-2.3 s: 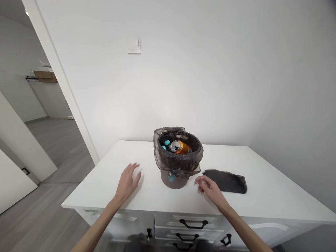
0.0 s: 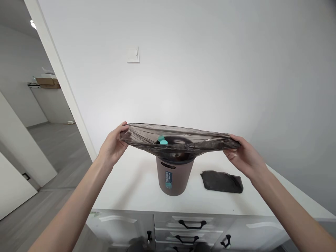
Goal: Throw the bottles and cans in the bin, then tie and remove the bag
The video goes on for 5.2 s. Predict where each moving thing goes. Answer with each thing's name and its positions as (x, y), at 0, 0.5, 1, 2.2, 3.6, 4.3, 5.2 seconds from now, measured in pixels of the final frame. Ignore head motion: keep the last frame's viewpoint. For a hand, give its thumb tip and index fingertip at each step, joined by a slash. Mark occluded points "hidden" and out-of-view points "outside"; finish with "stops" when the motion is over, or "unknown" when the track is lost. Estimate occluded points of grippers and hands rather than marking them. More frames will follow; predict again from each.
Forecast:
filled translucent trash bag: (176, 143) (178, 150) (178, 151) (174, 147) (171, 147) (170, 149) (170, 152)
left hand: (130, 128)/(126, 124) (125, 141)/(128, 140) (155, 163)/(157, 147) (170, 127)/(169, 132) (155, 127)/(157, 142) (165, 127)/(163, 135) (152, 130)/(158, 135)
right hand: (228, 136)/(235, 141) (231, 151)/(231, 151) (194, 167)/(191, 155) unknown

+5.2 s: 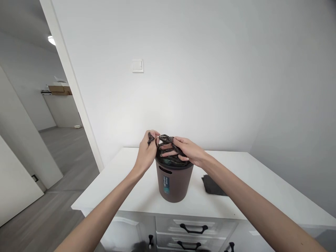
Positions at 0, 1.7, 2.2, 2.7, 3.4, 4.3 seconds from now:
filled translucent trash bag: (171, 154) (176, 152) (176, 149) (182, 152) (177, 154) (173, 151)
left hand: (155, 133)/(160, 138) (179, 153)/(179, 131) (179, 153)/(172, 141) (175, 149)/(177, 154) (179, 138)/(174, 149) (172, 132)/(171, 143)
right hand: (168, 140)/(169, 146) (163, 149)/(162, 156) (172, 130)/(168, 143) (185, 146)/(182, 143) (182, 145)/(177, 146) (176, 157)/(177, 149)

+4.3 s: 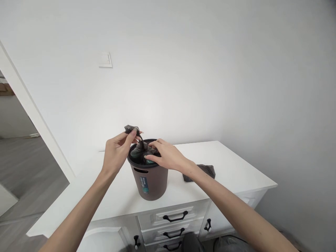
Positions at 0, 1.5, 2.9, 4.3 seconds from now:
filled translucent trash bag: (142, 150) (146, 138) (193, 150) (189, 155)
empty black trash bag: (204, 172) (204, 172) (204, 172) (181, 164)
left hand: (137, 131)/(138, 143) (126, 181)/(133, 178) (130, 184)/(133, 193) (129, 183)/(133, 190)
right hand: (148, 156)/(150, 148) (147, 117)/(148, 122) (186, 141)/(187, 142) (185, 182)/(184, 177)

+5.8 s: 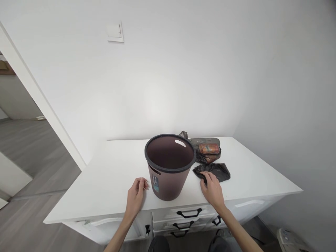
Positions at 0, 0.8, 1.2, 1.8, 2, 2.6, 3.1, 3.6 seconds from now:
empty black trash bag: (214, 172) (213, 172) (213, 174) (192, 228) (186, 251) (161, 241) outside (161, 244)
left hand: (143, 179)/(147, 185) (145, 179)/(148, 185) (146, 180)/(149, 186) (167, 239)/(166, 215) outside/(175, 237) outside outside/(131, 238) (109, 218)/(107, 201)
right hand: (203, 179)/(201, 173) (204, 180)/(201, 174) (204, 182)/(201, 176) (203, 213)/(195, 201) (197, 215)/(187, 200) outside/(168, 248) (206, 251)/outside (210, 215)/(208, 233)

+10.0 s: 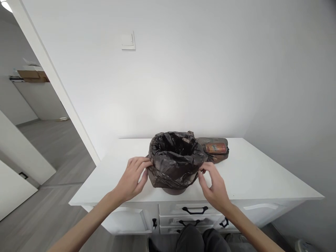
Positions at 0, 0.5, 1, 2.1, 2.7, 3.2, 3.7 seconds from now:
empty black trash bag: (175, 161) (172, 164) (185, 164) (256, 159) stops
mauve plastic waste bin: (174, 185) (174, 185) (183, 187) (245, 182) stops
left hand: (145, 169)/(153, 165) (132, 182)/(138, 174) (133, 185)/(132, 175) (133, 184)/(132, 173) (137, 178)/(134, 168) (139, 176)/(136, 166) (141, 169)/(137, 162)
right hand: (201, 173)/(198, 170) (199, 170)/(195, 158) (197, 176)/(204, 169) unknown

